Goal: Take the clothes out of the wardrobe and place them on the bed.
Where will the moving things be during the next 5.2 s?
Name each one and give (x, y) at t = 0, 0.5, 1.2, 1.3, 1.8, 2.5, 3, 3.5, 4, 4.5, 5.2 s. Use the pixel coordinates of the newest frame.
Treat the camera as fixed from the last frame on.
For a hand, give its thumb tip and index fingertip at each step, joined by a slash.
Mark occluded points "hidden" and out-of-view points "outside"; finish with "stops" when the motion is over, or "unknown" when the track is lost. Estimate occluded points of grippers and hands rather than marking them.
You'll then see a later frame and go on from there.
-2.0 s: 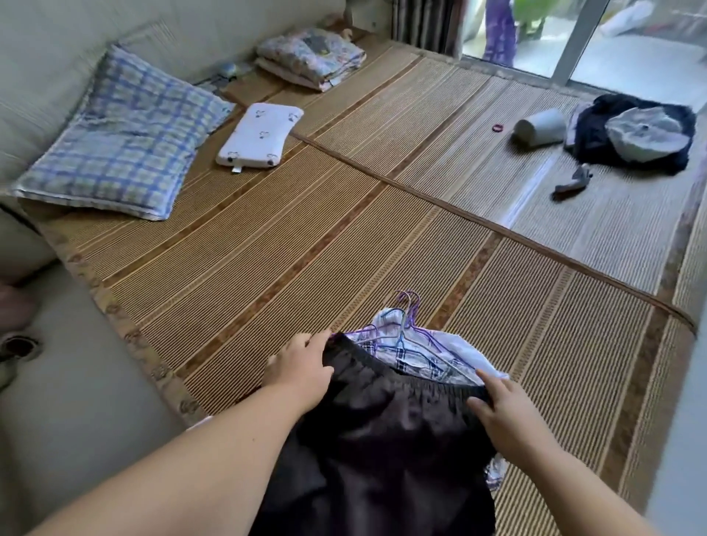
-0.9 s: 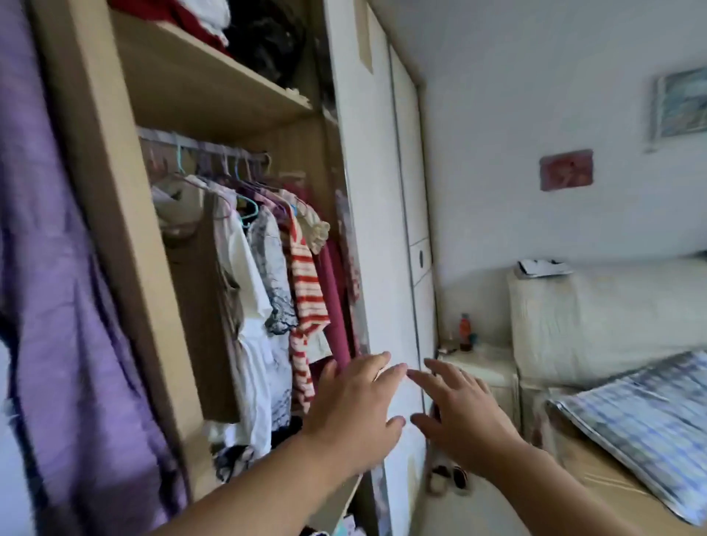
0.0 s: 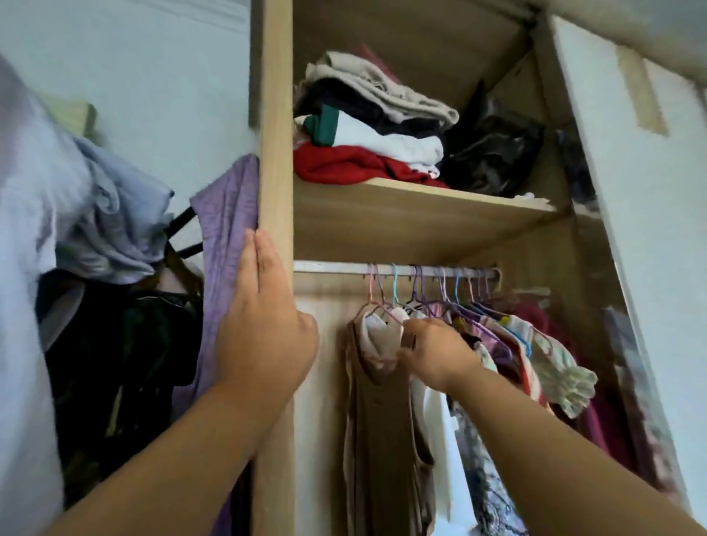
brown tank top on pink hanger: (381, 442) (383, 421) (434, 466) (465, 505) outside hidden hidden hidden hidden hidden hidden
left hand: (293, 306)/(256, 224) (290, 311)/(254, 227) (331, 336)/(321, 266) (385, 361)/(377, 293) (474, 516)/(478, 497) unknown
right hand: (400, 353)/(405, 333) (403, 328)/(398, 330) (481, 322)/(481, 330) (516, 344)/(511, 345) outside unknown

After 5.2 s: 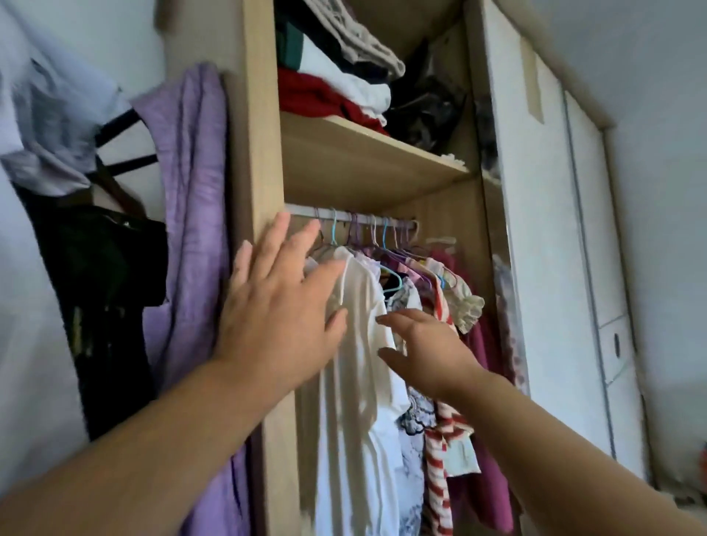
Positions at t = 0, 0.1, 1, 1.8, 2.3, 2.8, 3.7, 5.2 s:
white collared shirt on hanger: (353, 398) (353, 398) (349, 325) (418, 366) outside hidden hidden hidden
left hand: (334, 324)/(333, 272) (315, 266)/(305, 202) (288, 215)/(250, 127) (348, 275)/(328, 207) (401, 423)/(400, 410) outside unknown
right hand: (377, 348)/(373, 313) (369, 319)/(366, 291) (347, 255)/(341, 256) (425, 290)/(419, 280) (594, 460)/(582, 449) unknown

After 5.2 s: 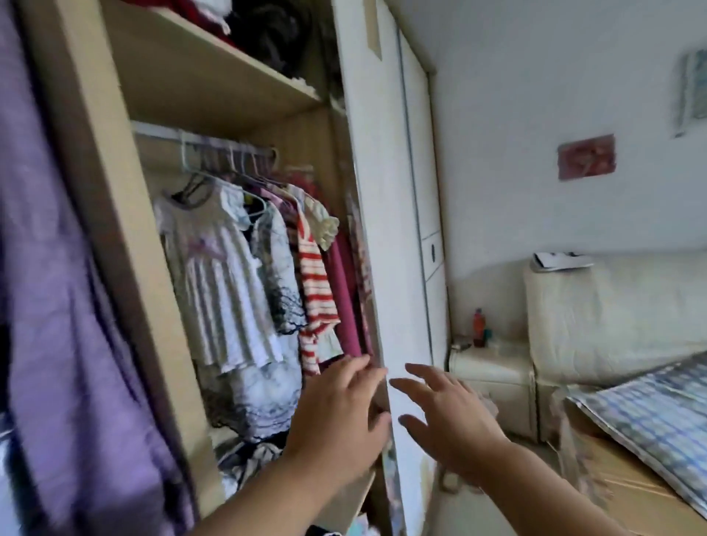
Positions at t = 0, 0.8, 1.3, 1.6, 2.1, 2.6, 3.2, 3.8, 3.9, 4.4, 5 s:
floral dress with purple trim on teal hanger: (215, 276) (215, 276) (224, 267) (215, 260) (234, 261) (254, 257) (373, 354) outside outside hidden hidden
left hand: (388, 413)/(386, 367) (149, 162)/(115, 88) (154, 145)/(93, 55) (142, 137)/(97, 54) (149, 141)/(96, 58) (191, 172)/(148, 107) (296, 283)/(295, 289) (523, 512)/(524, 513) outside outside outside
right hand: (393, 405)/(382, 367) (254, 214)/(251, 189) (233, 190)/(228, 191) (235, 189)/(226, 193) (262, 168)/(249, 170) (285, 167)/(274, 163) (415, 274)/(406, 276) outside outside unknown

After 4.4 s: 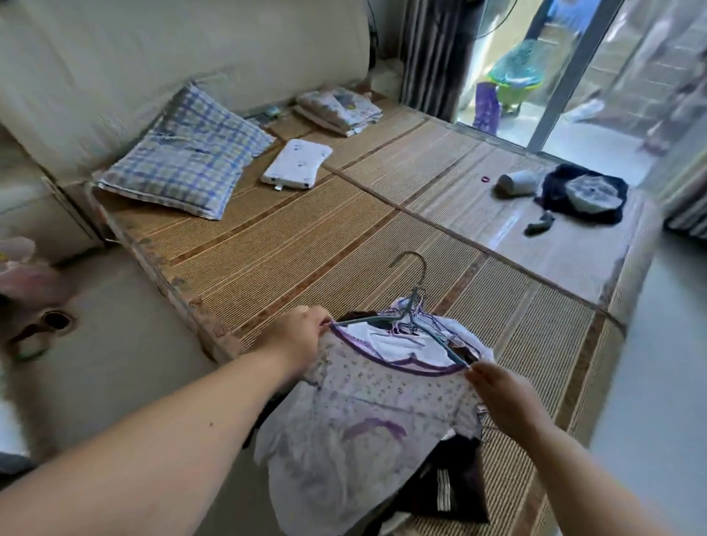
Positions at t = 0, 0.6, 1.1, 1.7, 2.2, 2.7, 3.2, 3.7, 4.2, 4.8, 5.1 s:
floral dress with purple trim on teal hanger: (365, 431) (375, 381) (90, 417) stops
left hand: (324, 320)/(330, 316) (345, 336)/(332, 311) (92, 338)/(49, 275) unknown
right hand: (465, 372)/(460, 380) (421, 350)/(430, 331) (149, 304)/(128, 259) unknown

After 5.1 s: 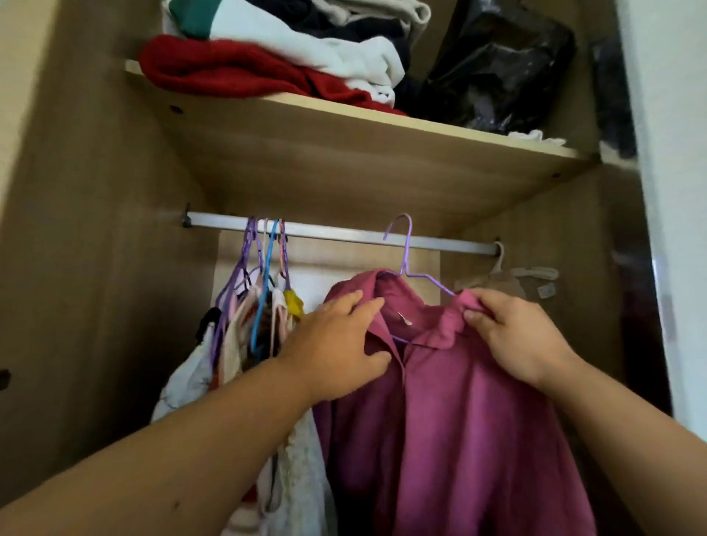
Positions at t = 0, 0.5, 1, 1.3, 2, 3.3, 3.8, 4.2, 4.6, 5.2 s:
magenta collared shirt on purple hanger: (453, 425) outside hidden hidden hidden hidden hidden hidden hidden hidden
pale dress with yellow collar on hanger: (300, 464) (300, 464) (300, 464) (300, 464) (300, 464) (300, 464) (300, 464) (300, 464) (300, 464) (310, 387)
left hand: (390, 348)/(381, 285) (447, 534)/outside unknown
right hand: (467, 311)/(456, 299) outside unknown

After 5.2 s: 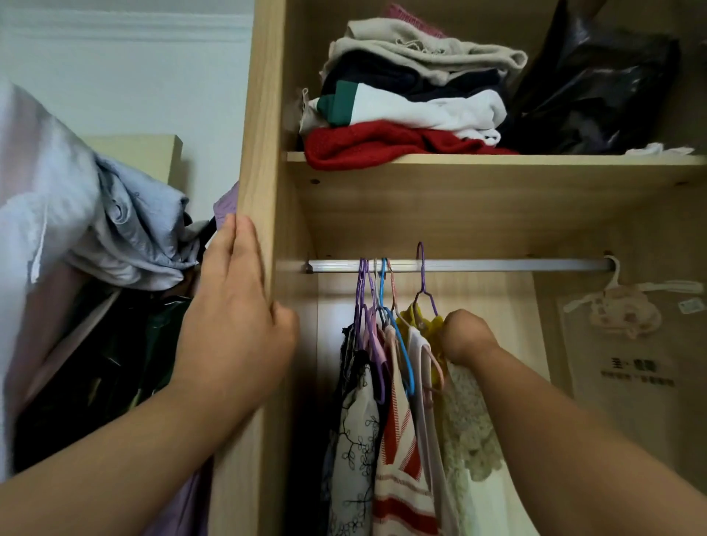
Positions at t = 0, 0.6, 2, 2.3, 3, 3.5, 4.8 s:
pale dress with yellow collar on hanger: (464, 420) (602, 519) hidden hidden hidden hidden hidden
left hand: (275, 297)/(240, 204) (390, 342)/(393, 266) unknown
right hand: (448, 334)/(447, 341) (626, 367)/(629, 369) unknown

